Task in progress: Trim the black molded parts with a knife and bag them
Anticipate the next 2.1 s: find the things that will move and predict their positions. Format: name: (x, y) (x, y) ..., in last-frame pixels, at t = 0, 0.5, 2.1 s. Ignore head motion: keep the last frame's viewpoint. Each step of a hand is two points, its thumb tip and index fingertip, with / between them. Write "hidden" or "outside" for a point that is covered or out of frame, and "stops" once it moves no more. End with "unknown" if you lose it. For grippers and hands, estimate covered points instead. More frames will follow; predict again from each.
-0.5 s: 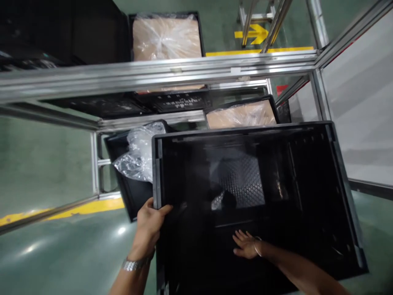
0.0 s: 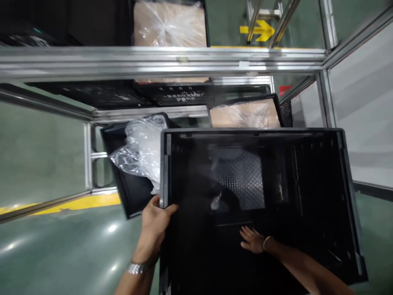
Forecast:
large black plastic crate: (255, 209) (242, 182) (178, 188)

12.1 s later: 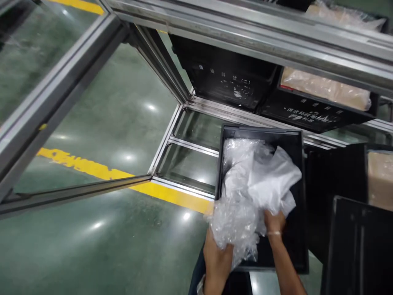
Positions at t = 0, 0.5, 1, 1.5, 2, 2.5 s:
clear crumpled plastic bag: (235, 223) (242, 160) (251, 155) stops
white translucent plastic bag: (272, 180) (280, 186) (292, 194) (272, 201) (245, 204) (252, 195)
left hand: (228, 237)/(218, 219) (243, 178)/(235, 166) (236, 181)/(236, 178) (252, 213)/(242, 223) outside outside

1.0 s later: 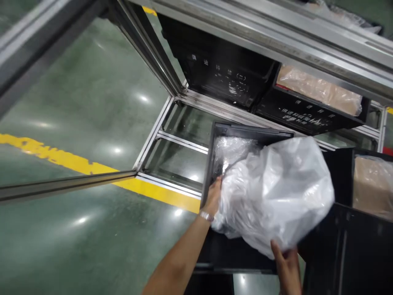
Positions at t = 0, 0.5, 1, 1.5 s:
white translucent plastic bag: (279, 195) (259, 203) (232, 204) (240, 195)
left hand: (224, 181)/(225, 177) (237, 216)/(227, 225) outside outside
right hand: (270, 240)/(275, 230) (281, 256)/(277, 253) (253, 209)/(255, 206) (248, 199)/(249, 200)

